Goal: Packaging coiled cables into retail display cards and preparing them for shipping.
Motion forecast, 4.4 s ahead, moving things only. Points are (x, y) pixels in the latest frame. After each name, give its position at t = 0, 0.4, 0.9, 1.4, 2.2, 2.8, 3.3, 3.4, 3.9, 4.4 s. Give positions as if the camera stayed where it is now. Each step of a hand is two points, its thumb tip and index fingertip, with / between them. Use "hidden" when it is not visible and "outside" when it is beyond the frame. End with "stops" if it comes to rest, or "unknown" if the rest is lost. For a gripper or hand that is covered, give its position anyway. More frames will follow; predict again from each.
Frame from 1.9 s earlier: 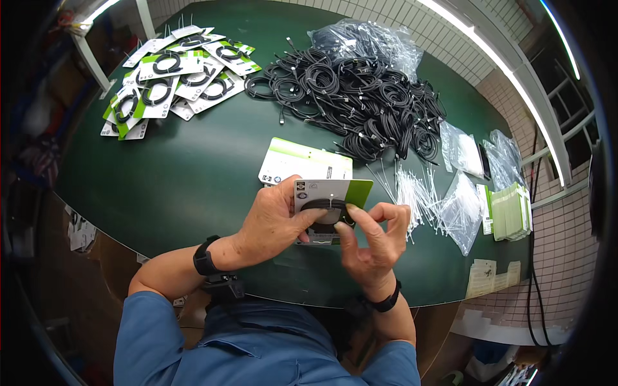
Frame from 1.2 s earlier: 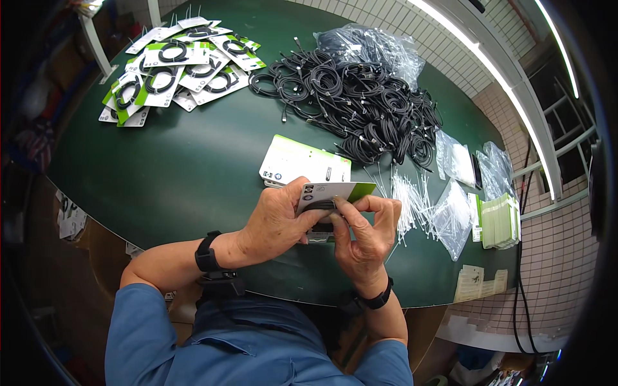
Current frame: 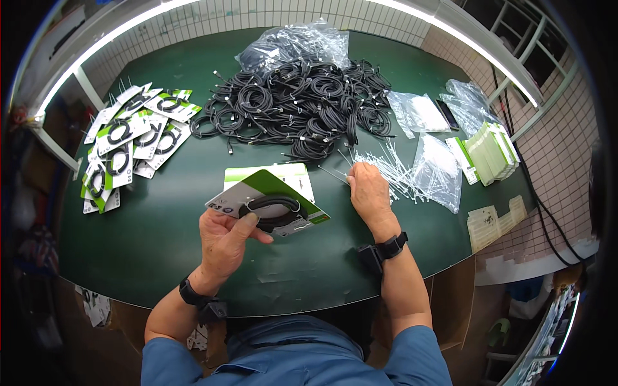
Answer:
green and white display card with coiled black cable attached: (267, 205) (253, 212) (264, 212) (268, 204) (264, 199) (266, 200) (265, 200) (265, 201) (269, 202) (275, 232)
white zip tie: hidden (350, 178) (362, 189) (338, 179) (331, 235) (326, 238) (324, 239) (324, 239) (325, 236) (312, 248)
left hand: (253, 215)/(257, 195) (237, 222)/(246, 198) (263, 231)/(261, 212) (275, 225)/(264, 213) (284, 232)/(264, 222) (282, 230)/(265, 224) (279, 229)/(264, 226) (279, 229)/(264, 226) (279, 231)/(267, 229) (288, 256)/(282, 253)
right hand: (348, 178)/(352, 174) (348, 179)/(351, 174) (361, 163)/(363, 163) (335, 197)/(339, 192) (331, 237)/(340, 232) (324, 241)/(335, 235) unknown

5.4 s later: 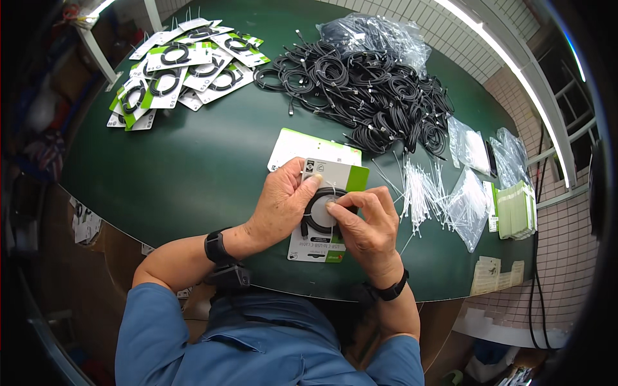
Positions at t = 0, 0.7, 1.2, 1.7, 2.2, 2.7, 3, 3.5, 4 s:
green and white display card with coiled black cable attached: (326, 210) (330, 211) (330, 209) (329, 209) (329, 211) (330, 219) (328, 217) (356, 200) (368, 195)
white zip tie: (331, 205) (343, 225) (332, 235) (332, 236) (331, 234) (345, 218) (354, 191) (380, 167) (386, 177)
left hand: (317, 174)/(326, 169) (328, 204)/(333, 185) (323, 195)/(330, 180) (321, 194)/(329, 181) (323, 195)/(329, 182) (327, 204)/(334, 190) (327, 203)/(333, 187) (353, 189)/(357, 173) (362, 183)/(367, 170)
right hand: (341, 213)/(333, 206) (342, 212)/(343, 210) (334, 225)/(335, 220) (324, 230)/(330, 230) (325, 227)/(331, 227) (341, 216)/(350, 219) (354, 192)/(359, 185) (371, 187)/(371, 175) (384, 193)/(391, 185)

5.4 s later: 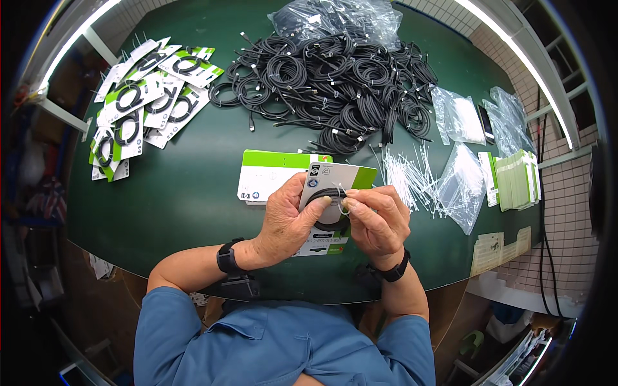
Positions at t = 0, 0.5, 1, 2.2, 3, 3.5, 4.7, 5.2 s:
green and white display card with coiled black cable attached: (331, 207) (330, 216) (330, 209) (339, 220) (337, 222) (335, 224) (323, 199) (327, 187)
white zip tie: (342, 204) (343, 202) (341, 199) (343, 222) (344, 223) (340, 215) (323, 176) hidden
left hand: (326, 199)/(328, 182) (333, 206)/(331, 184) (332, 201)/(330, 179) (333, 222)/(331, 203) (331, 227)/(333, 207) (331, 232)/(331, 211) (320, 175)/(320, 160) (319, 181)/(321, 167)
right hand: (346, 204)/(350, 200) (348, 200)/(348, 195) (351, 202)/(348, 194) (353, 198)/(349, 201) (349, 205)/(348, 204) (343, 184)/(343, 187) (336, 195)/(328, 174) (339, 180)/(336, 168)

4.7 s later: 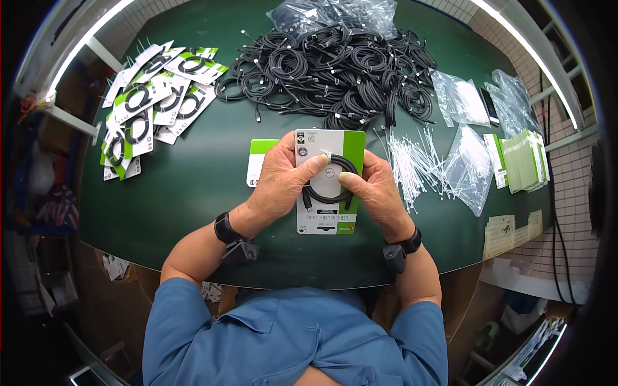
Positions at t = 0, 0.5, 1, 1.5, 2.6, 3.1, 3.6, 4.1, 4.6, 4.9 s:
green and white display card with coiled black cable attached: (329, 181) (333, 170) (252, 95) (150, 66) stops
coiled black cable: (257, 87) (257, 87) (257, 87) (257, 87) (320, 118) (335, 138) (330, 142) (331, 151) (337, 154) (325, 165)
left hand: (324, 156)/(324, 142) (324, 163)/(326, 150) (222, 87)/(227, 86) (235, 112)/(233, 99) (299, 116)/(323, 112) (300, 135)/(324, 132) (291, 140)/(321, 136) (296, 144)/(325, 143) (291, 137)/(318, 135) (296, 129)/(324, 128)
right hand: (341, 176)/(333, 156) (344, 162)/(340, 150) (346, 163)/(344, 160) (329, 177)/(329, 177) (340, 161)/(335, 151) (360, 162)/(359, 156) (355, 157)/(350, 158) (366, 153)/(341, 148) (370, 149)/(349, 137) (351, 157)/(334, 145)

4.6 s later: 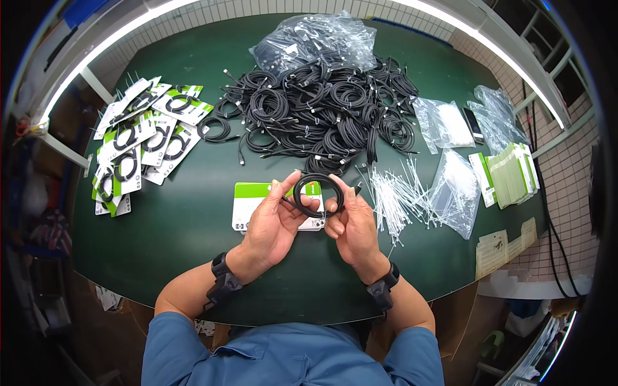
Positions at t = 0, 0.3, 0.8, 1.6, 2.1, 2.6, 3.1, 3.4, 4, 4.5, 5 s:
coiled black cable: (318, 196) (306, 208) (303, 218) (307, 222) (309, 209) (308, 199) (313, 194) (310, 198) (312, 209) (315, 210) (303, 209)
left hand: (273, 181)/(299, 176) (277, 173)/(304, 170) (307, 210)/(309, 183) (309, 211)/(311, 201) (311, 204)/(310, 173) (335, 242)/(336, 195) (324, 231)/(334, 212) (322, 233)/(326, 225) (316, 242)/(320, 240) (311, 233)/(316, 229) (299, 233)/(306, 227)
right hand: (351, 188)/(330, 177) (331, 199)/(315, 187) (316, 211)/(316, 221) (312, 227)/(312, 242) (320, 212)/(320, 230) (327, 203)/(320, 222) (328, 203)/(326, 206) (329, 208)/(323, 209) (319, 243)/(315, 225) (323, 234)/(330, 217) (316, 233)/(322, 222)

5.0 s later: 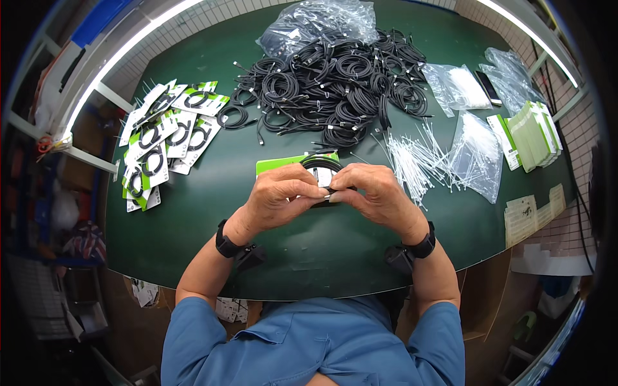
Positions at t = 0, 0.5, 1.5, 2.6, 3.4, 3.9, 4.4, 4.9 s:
coiled black cable: (322, 178) (328, 161) (339, 155) (330, 188) (323, 187) (325, 182) (317, 190) (318, 191)
green and white display card: (297, 176) (297, 176) (320, 212) (312, 226) (322, 187) (322, 186) (312, 197) (314, 206)
left hand: (318, 200)/(323, 192) (296, 206)/(295, 163) (301, 218)/(306, 212) (318, 237)/(330, 238) (316, 216)/(328, 207) (321, 211)/(330, 203) (314, 191)/(319, 190) (312, 189)/(319, 190)
right hand: (334, 198)/(339, 187) (338, 185)/(341, 177) (347, 188)/(349, 177) (337, 216)/(330, 211) (332, 219)/(325, 206) (332, 215)/(327, 200) (324, 220)/(320, 207) (329, 219)/(324, 206)

